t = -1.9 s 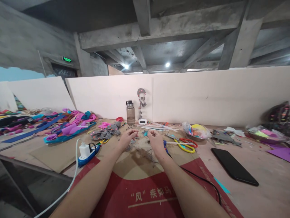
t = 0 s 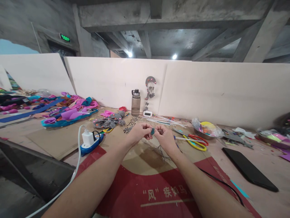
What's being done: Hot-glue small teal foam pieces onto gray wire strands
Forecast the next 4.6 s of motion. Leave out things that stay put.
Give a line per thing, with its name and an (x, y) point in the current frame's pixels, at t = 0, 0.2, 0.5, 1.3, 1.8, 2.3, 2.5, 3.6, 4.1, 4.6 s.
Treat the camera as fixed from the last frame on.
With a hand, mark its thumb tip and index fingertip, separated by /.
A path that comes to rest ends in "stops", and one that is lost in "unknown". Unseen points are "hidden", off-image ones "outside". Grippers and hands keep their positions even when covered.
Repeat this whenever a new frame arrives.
left hand: (154, 131)/(153, 131) (152, 128)/(151, 129) (150, 126)/(149, 126) (153, 132)/(153, 132) (150, 130)/(148, 131) (153, 131)/(151, 128) (154, 131)/(153, 132) (155, 132)/(151, 127) (155, 131)/(151, 128) (154, 129)/(151, 125)

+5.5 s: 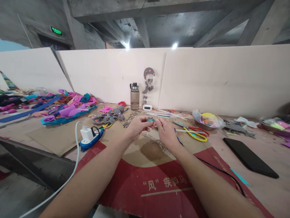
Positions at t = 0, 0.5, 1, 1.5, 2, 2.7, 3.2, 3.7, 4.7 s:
small teal foam piece: (150, 120) (151, 121) (150, 121) (149, 119) (150, 120) (151, 124) (151, 123) (152, 127) (153, 123)

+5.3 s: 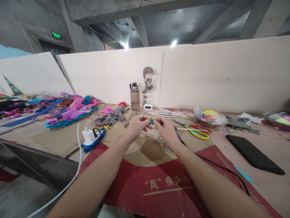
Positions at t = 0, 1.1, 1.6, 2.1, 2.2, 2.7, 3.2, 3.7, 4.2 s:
small teal foam piece: (151, 122) (121, 110) (128, 109) (138, 114) (138, 113) (139, 113) (142, 114) stops
gray wire strands: (161, 142) (143, 132) (143, 144) (144, 141) (143, 140) (141, 137) stops
blue hot glue gun: (175, 130) (175, 130) (175, 130) (168, 129) (167, 128) (165, 115) (159, 117) stops
left hand: (152, 120)/(150, 121) (120, 110)/(119, 112) (127, 110)/(126, 110) (139, 112)/(137, 114) (139, 112)/(137, 114) (139, 112)/(138, 115) (142, 113)/(140, 115) stops
right hand: (154, 121)/(153, 122) (182, 115)/(176, 114) (157, 145)/(157, 147) (170, 134)/(169, 134) (170, 133)/(169, 131) (165, 122)/(165, 121) (159, 126)/(157, 123) stops

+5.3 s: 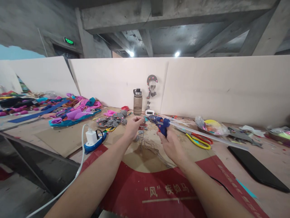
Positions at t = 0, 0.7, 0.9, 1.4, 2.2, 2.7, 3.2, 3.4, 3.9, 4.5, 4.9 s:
small teal foam piece: (145, 119) (145, 119) (145, 119) (143, 117) (149, 121) (153, 123) (153, 124) (154, 125) (154, 126) stops
gray wire strands: (144, 143) (144, 143) (144, 143) (144, 144) (151, 146) (159, 149) (162, 151) (162, 152) (164, 153) stops
blue hot glue gun: (161, 124) (161, 124) (161, 123) (165, 122) (176, 137) stops
left hand: (146, 118)/(143, 120) (146, 118)/(143, 121) (146, 118)/(143, 120) (143, 117)/(141, 118) (147, 122)/(149, 121) (153, 122)/(151, 122) (153, 123)/(152, 124) (154, 123)/(152, 124) (153, 126)/(153, 126) (151, 123)/(153, 124) (153, 124)/(152, 127)
right hand: (160, 132)/(159, 131) (160, 132)/(158, 129) (160, 132)/(159, 127) (162, 130)/(161, 128) (152, 125)/(155, 123) (157, 123)/(157, 125) (156, 125)/(156, 128) (157, 125)/(157, 127) (157, 124)/(156, 123) (157, 125)/(157, 128) (157, 125)/(157, 129)

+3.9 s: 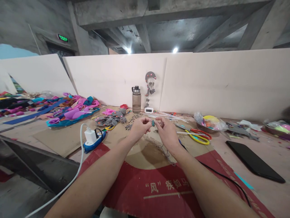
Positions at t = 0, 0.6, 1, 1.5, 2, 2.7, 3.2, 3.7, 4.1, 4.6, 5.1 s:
small teal foam piece: (153, 124) (153, 123) (153, 124) (151, 125) (151, 126) (151, 125) (152, 125) (145, 122) (144, 122) (146, 121) (147, 121)
gray wire strands: (164, 150) (165, 148) (165, 148) (164, 148) (164, 148) (165, 149) (165, 149) (163, 147) (157, 142) (158, 145) (158, 144)
blue hot glue gun: (175, 134) (175, 134) (175, 134) (175, 134) (175, 134) (175, 134) (175, 134) (175, 134) (175, 134) (167, 133) (168, 128)
left hand: (153, 123)/(152, 124) (150, 121)/(153, 122) (152, 121)/(151, 124) (152, 122)/(150, 124) (151, 124)/(149, 126) (151, 122)/(150, 125) (151, 123)/(151, 124) (146, 120)/(144, 122) (144, 120)/(143, 122) (147, 120)/(146, 121) (146, 120)/(145, 121)
right hand: (156, 122)/(155, 120) (157, 122)/(156, 125) (156, 123)/(156, 126) (154, 124)/(155, 126) (153, 123)/(155, 127) (154, 123)/(156, 126) (153, 123)/(156, 127) (152, 126)/(151, 126) (162, 124)/(161, 125) (170, 137)/(169, 135) unknown

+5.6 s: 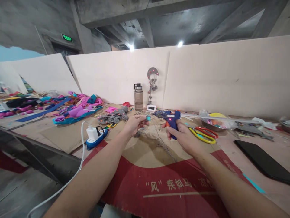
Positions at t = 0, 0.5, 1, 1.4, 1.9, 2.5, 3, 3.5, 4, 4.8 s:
blue hot glue gun: (170, 118) (167, 120) (168, 121) stops

